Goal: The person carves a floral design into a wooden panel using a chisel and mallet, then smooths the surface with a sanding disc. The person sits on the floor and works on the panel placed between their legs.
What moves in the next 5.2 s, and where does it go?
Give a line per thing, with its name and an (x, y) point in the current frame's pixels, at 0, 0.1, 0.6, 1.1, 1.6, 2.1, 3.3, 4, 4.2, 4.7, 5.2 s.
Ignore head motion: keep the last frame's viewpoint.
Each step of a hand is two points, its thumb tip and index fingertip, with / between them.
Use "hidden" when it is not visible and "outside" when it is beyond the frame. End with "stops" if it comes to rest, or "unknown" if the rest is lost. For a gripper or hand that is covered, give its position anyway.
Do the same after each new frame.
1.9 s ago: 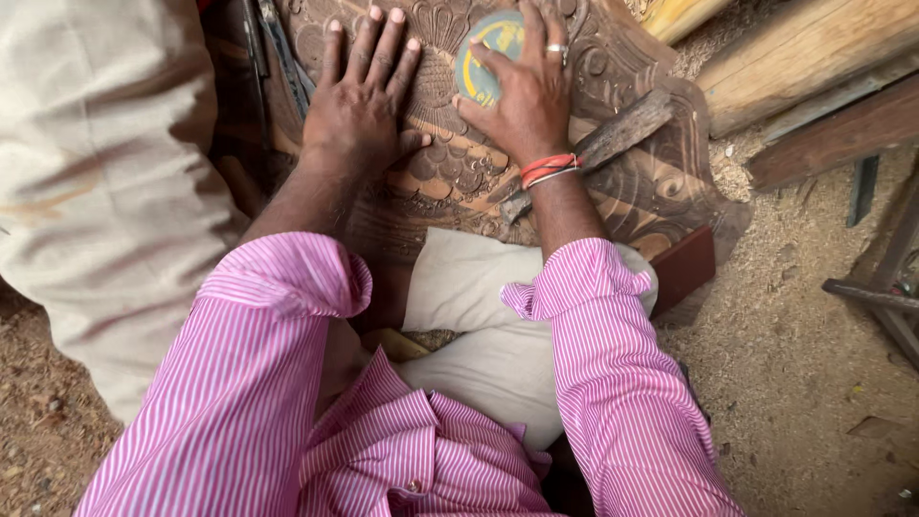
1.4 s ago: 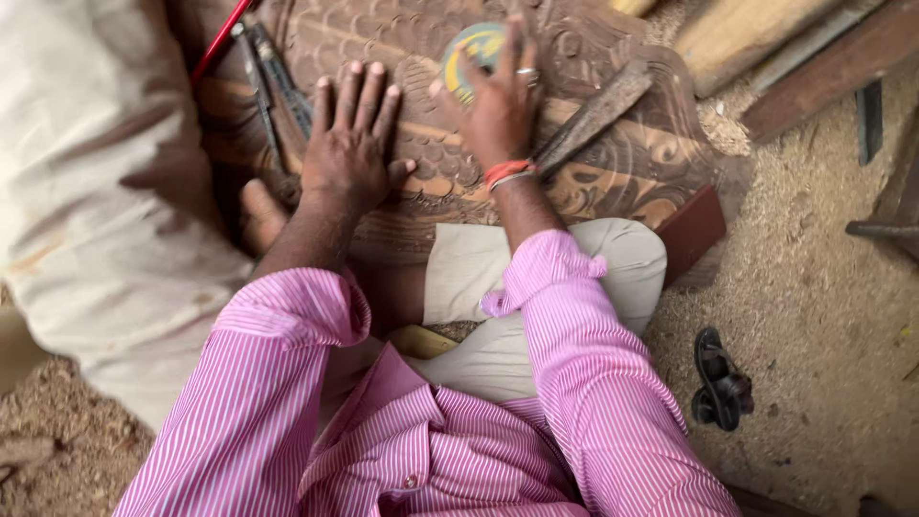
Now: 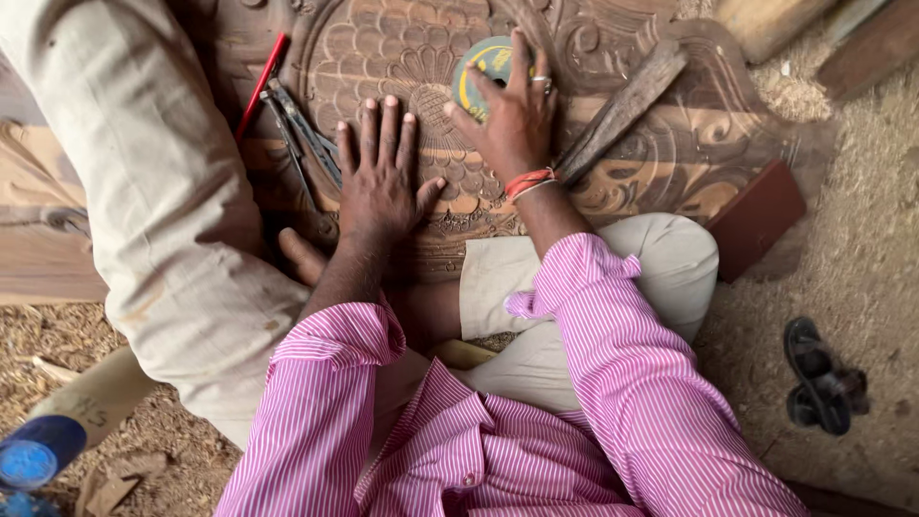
green and yellow sanding disc: (491, 79) (484, 90) (483, 87) (478, 78) (477, 75) (477, 76) (475, 97) (499, 108) (516, 103) (504, 118) (473, 101)
left hand: (441, 181)/(406, 113) (444, 179)/(408, 112) (442, 183)/(406, 118) (452, 165)/(407, 103) (444, 155)/(403, 90) (445, 147)/(403, 84) (452, 175)/(412, 98) (434, 190)/(416, 120) (431, 184)/(414, 121) (448, 188)/(422, 121) (435, 156)/(403, 109)
right hand: (450, 121)/(471, 82) (449, 129)/(466, 90) (445, 131)/(457, 90) (441, 127)/(453, 88) (441, 110)/(453, 69) (442, 123)/(448, 77) (444, 141)/(450, 98) (464, 146)/(485, 73) (474, 134)/(508, 75) (466, 157)/(484, 106) (442, 140)/(453, 89)

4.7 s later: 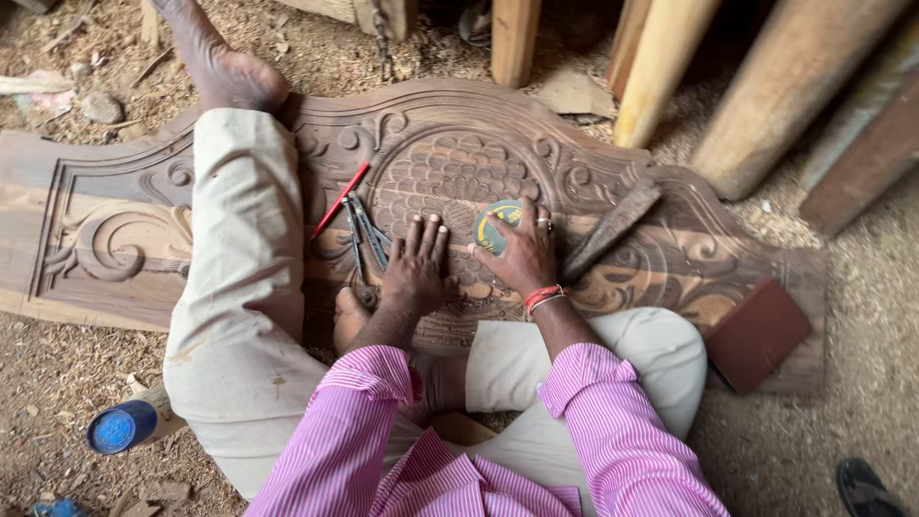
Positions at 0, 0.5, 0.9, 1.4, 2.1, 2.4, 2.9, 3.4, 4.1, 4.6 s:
green and yellow sanding disc: (504, 228) (483, 214) (473, 205) (480, 194) (483, 191) (485, 194) (480, 192) (478, 188) (474, 197) (470, 185)
left hand: (456, 277)/(442, 225) (448, 252)/(429, 215) (444, 253)/(427, 218) (445, 252)/(428, 217) (449, 252)/(430, 218) stops
right hand: (473, 254)/(490, 219) (456, 240)/(468, 205) (449, 231)/(457, 196) (461, 228)/(462, 199) (470, 227)/(471, 195) (473, 231)/(473, 200) (471, 225)/(467, 191) (460, 224)/(466, 193) (467, 239)/(466, 208) (471, 226)/(456, 196)

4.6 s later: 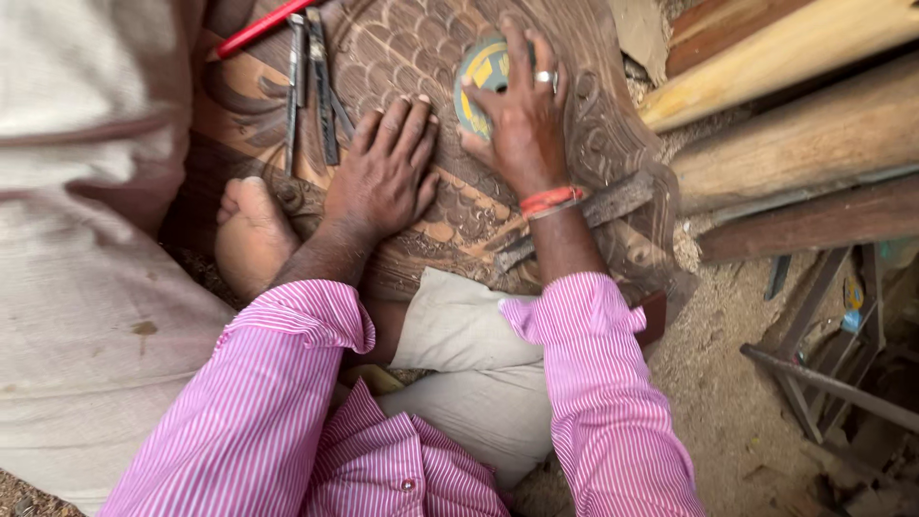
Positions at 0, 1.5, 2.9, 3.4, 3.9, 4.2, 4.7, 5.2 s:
green and yellow sanding disc: (495, 89) (484, 140) (469, 138) (471, 147) (603, 184) (575, 127) (469, 130) (445, 108)
left hand: (437, 174)/(426, 115) (426, 171)/(415, 106) (424, 175)/(399, 105) (423, 168)/(408, 94) (413, 162)/(408, 101) (419, 187)/(407, 117) (416, 206)/(410, 128) (421, 190)/(409, 136)
right hand: (467, 143)/(471, 95) (444, 173)/(452, 125) (430, 158)/(461, 137) (441, 195)/(448, 142) (671, 200)/(605, 142) (601, 132)/(583, 102) (481, 161)/(478, 138) (467, 133)/(441, 110)

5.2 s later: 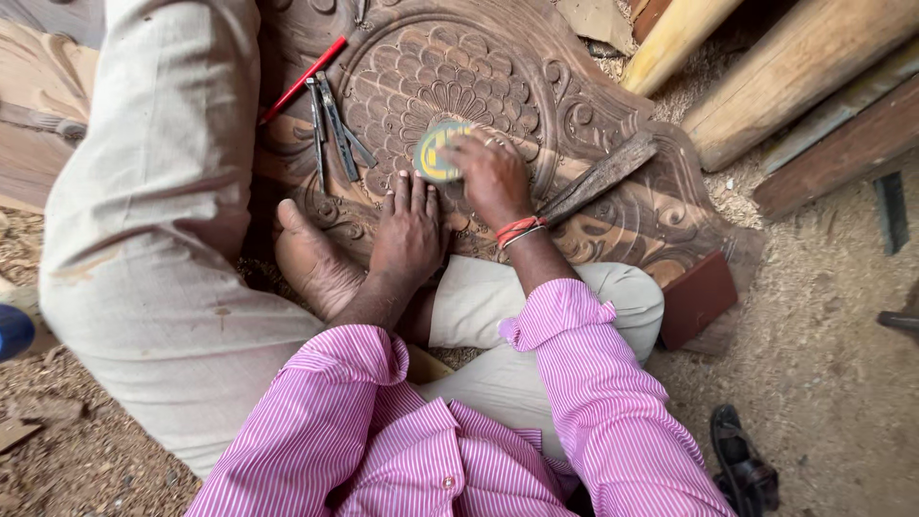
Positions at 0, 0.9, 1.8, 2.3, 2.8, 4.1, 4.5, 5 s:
green and yellow sanding disc: (447, 151) (466, 158) (470, 144) (477, 161) (599, 97) (582, 131) stops
flat dark wooden mallet: (592, 185) (592, 185) (592, 185) (592, 185) (592, 185) (663, 203) (542, 192) (511, 167)
short steel chisel: (317, 111) (317, 111) (317, 111) (317, 111) (307, 95) hidden hidden hidden
left hand: (446, 222)/(428, 181) (430, 215)/(426, 180) (431, 218)/(423, 179) (431, 216)/(423, 179) (344, 148)/(334, 126) (405, 105)/(402, 103) (405, 115)/(400, 117) (406, 115)/(411, 108)
right hand: (471, 165)/(444, 153) (493, 165)/(462, 156) (504, 161)/(471, 153) (494, 169)/(474, 169) (597, 151)/(606, 97) (645, 220)/(650, 202) (524, 235)/(569, 170) (497, 217)/(554, 152)

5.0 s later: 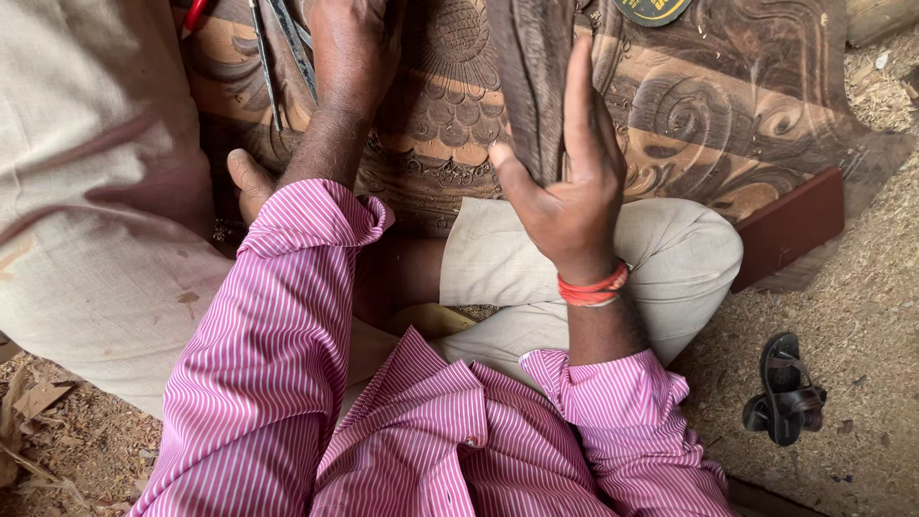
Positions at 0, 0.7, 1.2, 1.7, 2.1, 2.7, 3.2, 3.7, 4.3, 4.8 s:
flat dark wooden mallet: (531, 72) (474, 29) (656, 78) (649, 60) (585, 72) (578, 80) (484, 95) (441, 32) (513, 17) (483, 31)
short steel chisel: hidden outside (340, 36) (327, 59) (323, 66) (332, 12) outside (354, 3) outside outside
left hand: outside outside (366, 69)/(355, 70) (356, 87)/(348, 91) (343, 83)/(336, 72) (340, 27)/(330, 11) (340, 29)/(327, 1) (337, 38)/(330, 4) outside outside
right hand: (508, 147)/(588, 56) (474, 107)/(511, 28) (582, 151)/(675, 88) (565, 165)/(658, 96) (509, 158)/(528, 116) (511, 175)/(561, 123) (474, 200)/(524, 130) (439, 132)/(476, 77) (505, 111)/(536, 57) (481, 124)/(531, 49)

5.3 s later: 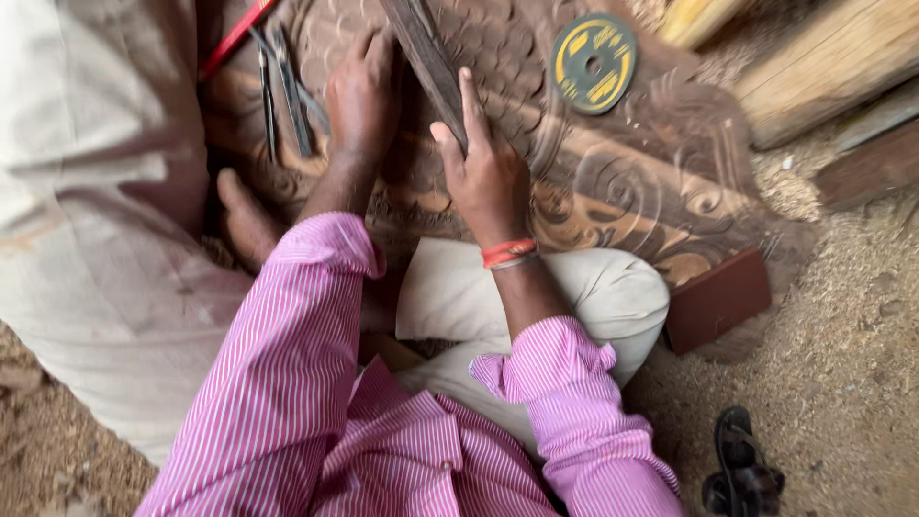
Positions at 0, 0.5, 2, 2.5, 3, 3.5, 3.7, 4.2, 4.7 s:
flat dark wooden mallet: (428, 60) (569, 70) (595, 79) (545, 79) (473, 70) (587, 87) (564, 88) (562, 88) (546, 89)
short steel chisel: (406, 26) (413, 23) (433, 20) (438, 27) (436, 42) hidden hidden hidden hidden
left hand: (399, 48)/(393, 21) (414, 33)/(410, 14) (427, 28)/(422, 16) (435, 31)/(429, 15) (424, 46)/(427, 25) (440, 42)/(440, 28) (434, 44)/(436, 27) (415, 37)/(407, 27) (425, 41)/(419, 35)
right hand: (440, 123)/(476, 72) (543, 132)/(570, 97) (573, 122)/(608, 85) (527, 132)/(572, 86) (482, 127)/(523, 78) (566, 128)/(607, 90) (548, 132)/(594, 86) (544, 132)/(588, 90) (531, 137)/(577, 94)

